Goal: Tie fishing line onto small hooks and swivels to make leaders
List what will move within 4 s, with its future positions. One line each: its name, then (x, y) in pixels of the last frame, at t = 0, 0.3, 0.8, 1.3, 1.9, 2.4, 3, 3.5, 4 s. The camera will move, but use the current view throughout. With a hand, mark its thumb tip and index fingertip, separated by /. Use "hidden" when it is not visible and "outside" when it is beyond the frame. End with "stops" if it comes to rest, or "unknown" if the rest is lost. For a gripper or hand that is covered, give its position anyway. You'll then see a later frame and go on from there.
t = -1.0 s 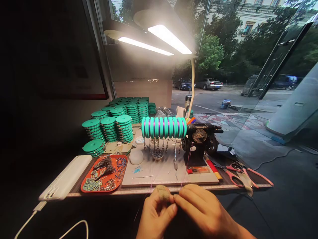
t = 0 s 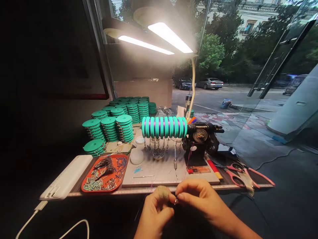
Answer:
thin metal knot-tying needle: (144, 177) (144, 177) (144, 177) (144, 177) (144, 177) (144, 177) (140, 180) (157, 187) (154, 189)
purple fishing line with small swivel: (176, 200) (175, 201) (173, 200) (176, 199) (178, 198) (177, 196) (140, 189) (157, 188) (155, 189)
left hand: (175, 210)/(176, 204) (176, 209)/(174, 204) (178, 212)/(175, 204) (179, 202)/(177, 202) (180, 204)/(175, 202) (179, 192)/(174, 197) (147, 189)/(136, 195) (148, 186)/(151, 185) (153, 189)/(155, 187)
right hand: (177, 195)/(177, 198) (176, 199)/(172, 204) (177, 198)/(171, 205) (180, 200)/(177, 205) (189, 180)/(188, 188) (188, 180)/(187, 190) (146, 180)/(143, 185) (166, 183)/(166, 184) (161, 188)/(162, 189)

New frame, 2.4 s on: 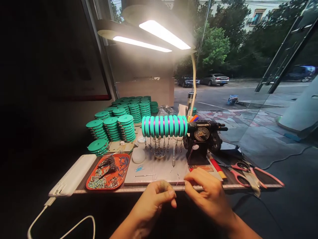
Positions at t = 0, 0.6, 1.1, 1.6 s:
thin metal knot-tying needle: (145, 175) (141, 179) (155, 187) (152, 188)
purple fishing line with small swivel: (176, 195) (139, 188) (157, 187) (154, 188)
left hand: (178, 191)/(174, 196) (145, 188)/(135, 194) (147, 185)/(150, 184) (153, 187)/(155, 186)
right hand: (188, 179)/(187, 189) (147, 179)/(144, 183) (165, 182)/(165, 183) (160, 187)/(161, 188)

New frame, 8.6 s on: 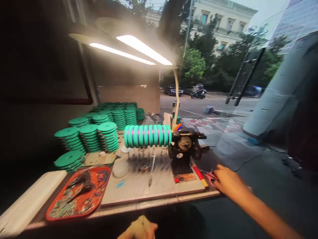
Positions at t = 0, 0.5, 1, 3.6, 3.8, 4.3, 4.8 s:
pink-handled scissors: (213, 178) hidden hidden outside (164, 234) stops
right hand: (219, 179)/(217, 182) (207, 175)/(199, 172) (153, 216)/(151, 216) outside outside outside/(176, 238) outside

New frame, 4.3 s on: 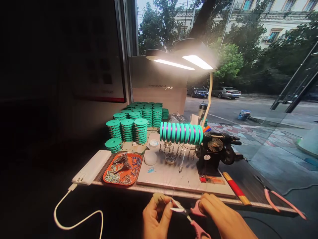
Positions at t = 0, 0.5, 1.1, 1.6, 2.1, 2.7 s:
right hand: (199, 233)/(200, 219) (198, 234)/(199, 220) (199, 233)/(198, 218) (209, 228)/(205, 222) (205, 225)/(207, 224) (207, 221)/(206, 221)

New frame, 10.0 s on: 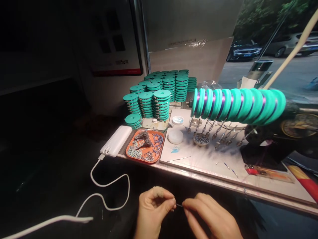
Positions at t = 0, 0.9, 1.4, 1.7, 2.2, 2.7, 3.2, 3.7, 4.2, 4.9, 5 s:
purple fishing line with small swivel: hidden (177, 205) (176, 204) (175, 204) (174, 204) (177, 201) (179, 198) (182, 195) (183, 195) (181, 193) (179, 193)
small light-blue tube sleeve: (179, 204) (175, 204) (175, 203) (174, 203) (173, 203) (174, 200) (176, 198) (177, 195) stops
left hand: (176, 200)/(172, 199) (169, 201)/(173, 208) (168, 201)/(173, 208) (167, 200)/(173, 207) (166, 202)/(172, 208) (165, 201)/(173, 207) (168, 197)/(175, 202) (174, 193)/(181, 193) (174, 196)/(180, 194) (170, 191)/(175, 200) (170, 191)/(174, 198)

